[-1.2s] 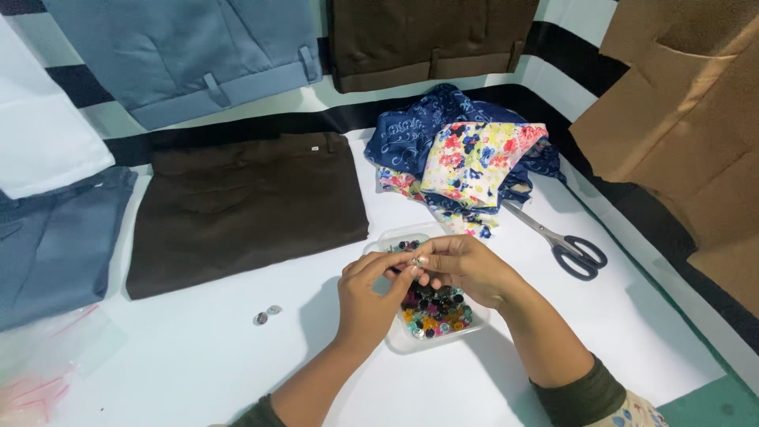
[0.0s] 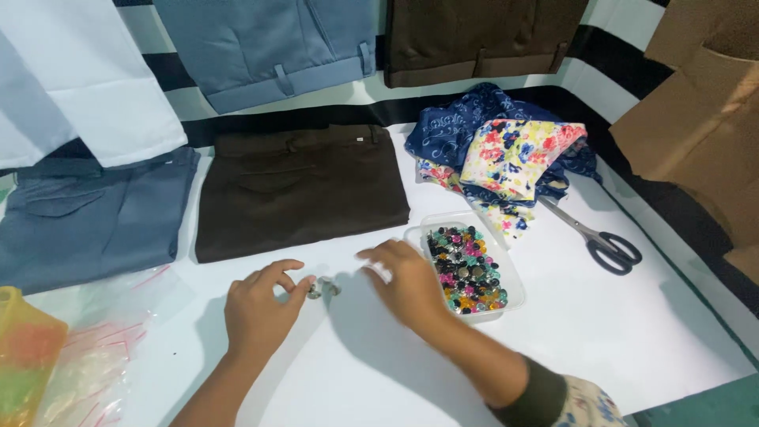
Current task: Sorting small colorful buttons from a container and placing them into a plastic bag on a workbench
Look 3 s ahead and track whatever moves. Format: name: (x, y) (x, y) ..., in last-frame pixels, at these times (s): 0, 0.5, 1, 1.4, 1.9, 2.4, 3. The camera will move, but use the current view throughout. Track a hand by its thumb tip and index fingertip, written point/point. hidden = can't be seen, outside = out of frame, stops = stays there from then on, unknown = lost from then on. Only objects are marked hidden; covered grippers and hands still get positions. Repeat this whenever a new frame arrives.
left hand: (309, 281)/(298, 270) (434, 246)/(439, 238) (442, 236)/(442, 240) (441, 235)/(441, 236) (446, 240)/(447, 240) (443, 229)/(443, 230) (437, 230)/(448, 226)
right hand: (364, 270)/(359, 256) (470, 226)/(466, 224) (464, 237)/(463, 231) (472, 232)/(464, 233) (471, 241)/(466, 238) (470, 237)/(455, 233) (480, 233)/(457, 227)

